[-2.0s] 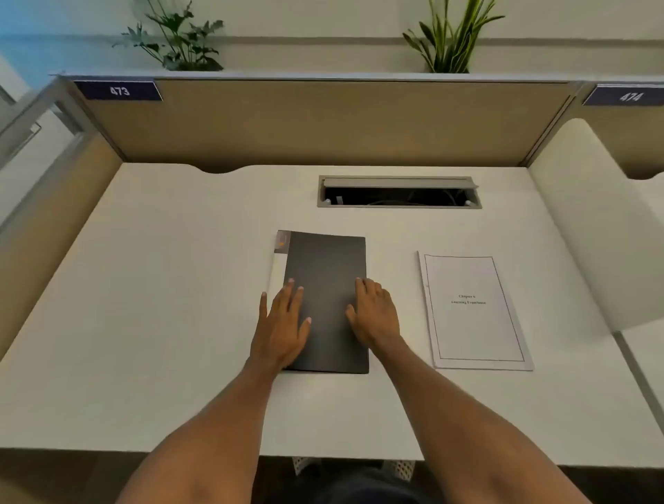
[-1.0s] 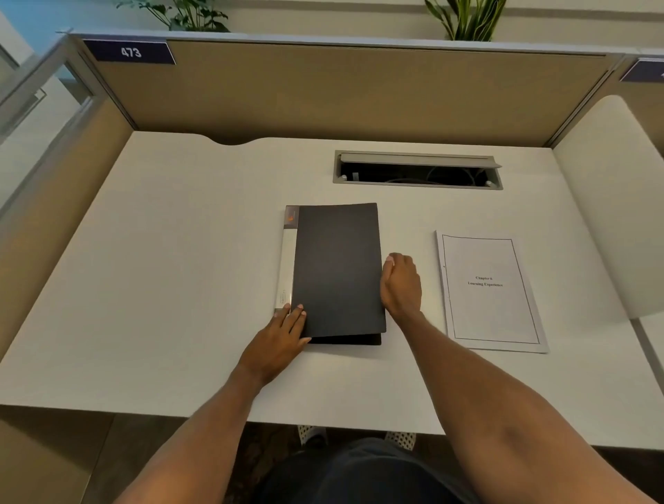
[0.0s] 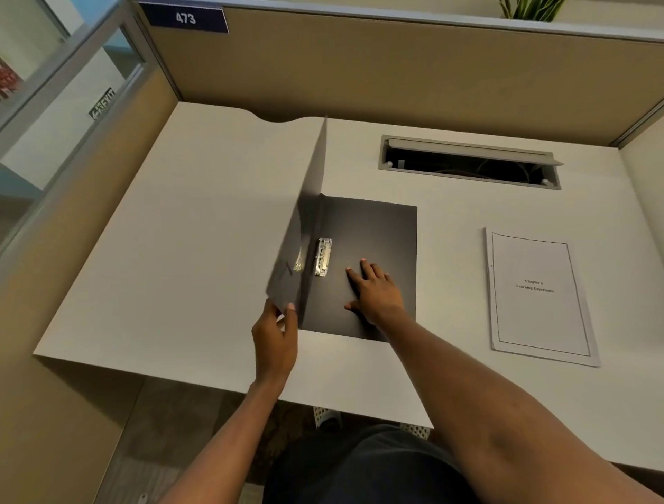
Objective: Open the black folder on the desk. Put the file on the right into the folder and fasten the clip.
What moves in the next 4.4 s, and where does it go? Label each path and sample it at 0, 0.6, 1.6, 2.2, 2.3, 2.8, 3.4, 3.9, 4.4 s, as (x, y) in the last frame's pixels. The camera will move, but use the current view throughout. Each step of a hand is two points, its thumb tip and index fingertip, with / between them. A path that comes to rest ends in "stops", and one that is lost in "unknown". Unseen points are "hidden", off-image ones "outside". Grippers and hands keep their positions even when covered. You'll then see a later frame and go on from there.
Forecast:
black folder: (327, 262) (312, 262) stops
left hand: (292, 306)/(292, 296) (230, 301)/(187, 294) (330, 293)/(292, 258) stops
right hand: (346, 303)/(350, 265) (351, 305)/(354, 266) (350, 305)/(354, 265) (318, 269)/(356, 253) (318, 269)/(356, 252) (319, 268)/(357, 249) (328, 242)/(330, 245) (329, 224)/(327, 227) (331, 225)/(329, 227)

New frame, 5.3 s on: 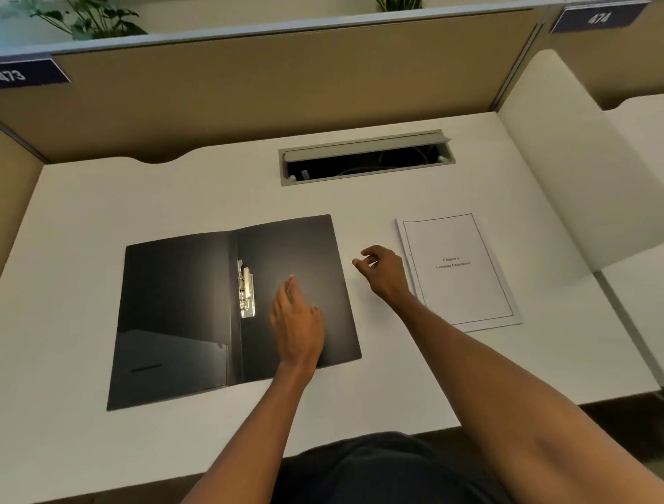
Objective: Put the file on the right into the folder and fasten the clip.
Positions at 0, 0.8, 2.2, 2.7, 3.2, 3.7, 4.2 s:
white printed paper document: (455, 270) (425, 272) (420, 272) (367, 272) (310, 286) (295, 289) (292, 292)
left hand: (316, 306)/(295, 280) (404, 284)/(388, 276) (399, 285)/(395, 281) (332, 291)/(331, 285) (219, 301)/(215, 289) (230, 329)/(208, 290) (233, 328)/(211, 291)
right hand: (352, 259)/(362, 256) (470, 263)/(485, 255) (467, 265)/(483, 255) (418, 265)/(414, 263) (346, 282)/(343, 283) (320, 283)/(318, 281) (313, 283)/(315, 280)

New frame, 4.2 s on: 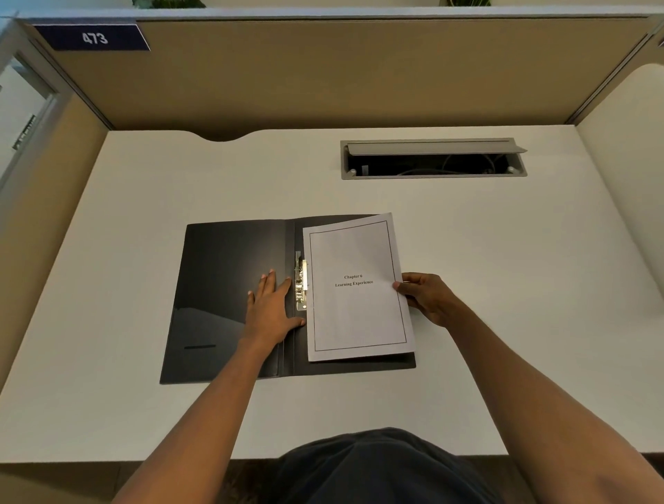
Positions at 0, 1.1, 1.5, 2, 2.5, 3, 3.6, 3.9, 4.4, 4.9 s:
left hand: (306, 316)/(287, 275) (302, 317)/(287, 276) (286, 295)/(281, 270) (290, 249)/(295, 251) (292, 245)/(294, 252) (295, 228)/(302, 234) (329, 227)/(332, 222) (330, 232)/(339, 225) (331, 232)/(338, 224) (303, 222)/(302, 220)
right hand: (394, 285)/(393, 281) (397, 281)/(403, 287) (394, 280)/(395, 277) (396, 285)/(395, 279) (395, 286)/(395, 280) (400, 280)/(396, 275) (362, 353)/(355, 351) (353, 372)/(350, 365) (353, 366)/(346, 363) (388, 292)/(395, 282)

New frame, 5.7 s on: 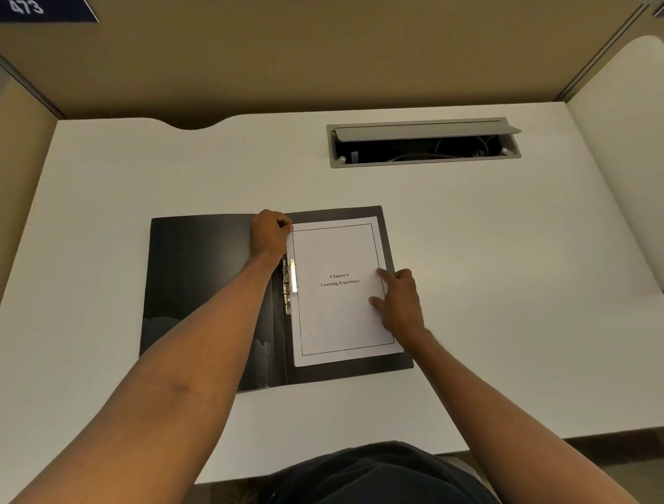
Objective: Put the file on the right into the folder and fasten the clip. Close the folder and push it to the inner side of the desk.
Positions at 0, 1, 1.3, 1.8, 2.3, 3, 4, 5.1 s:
black folder: (276, 295) (276, 295) (276, 295) (276, 295) (276, 295) (276, 295) (287, 294) (376, 302)
white printed paper document: (341, 289) (350, 278) stops
left hand: (290, 229)/(292, 226) (284, 256)/(282, 262) (286, 281)/(283, 282) (290, 301)/(280, 306) (294, 307)/(278, 315) (291, 307)/(279, 314) (172, 285)/(145, 291) (340, 200)/(341, 214)
right hand: (374, 298)/(383, 268) (377, 298)/(383, 270) (377, 299)/(382, 272) (376, 299)/(383, 272) (377, 299)/(383, 271) (376, 300)/(383, 272) (334, 331)/(339, 295) (327, 269)/(342, 224)

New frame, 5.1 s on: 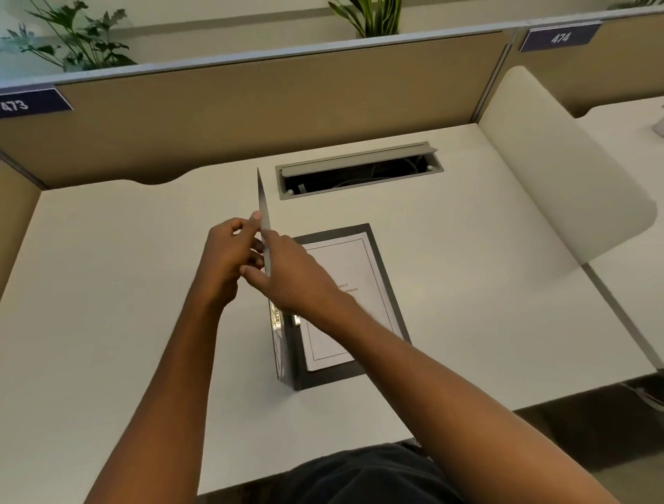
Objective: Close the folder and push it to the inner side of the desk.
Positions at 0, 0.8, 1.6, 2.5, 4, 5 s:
black folder: (311, 301) (349, 296) (342, 299) (329, 286) (228, 210) (228, 208)
left hand: (256, 214)/(264, 227) (362, 311)/(347, 272) (311, 303)/(287, 288) (291, 293)/(277, 276) (196, 212)/(185, 214) (226, 251)/(206, 233)
right hand: (243, 266)/(258, 232) (382, 299)/(387, 275) (368, 322)/(376, 285) (367, 284)/(376, 273) (259, 214)/(270, 202) (284, 252)/(285, 236)

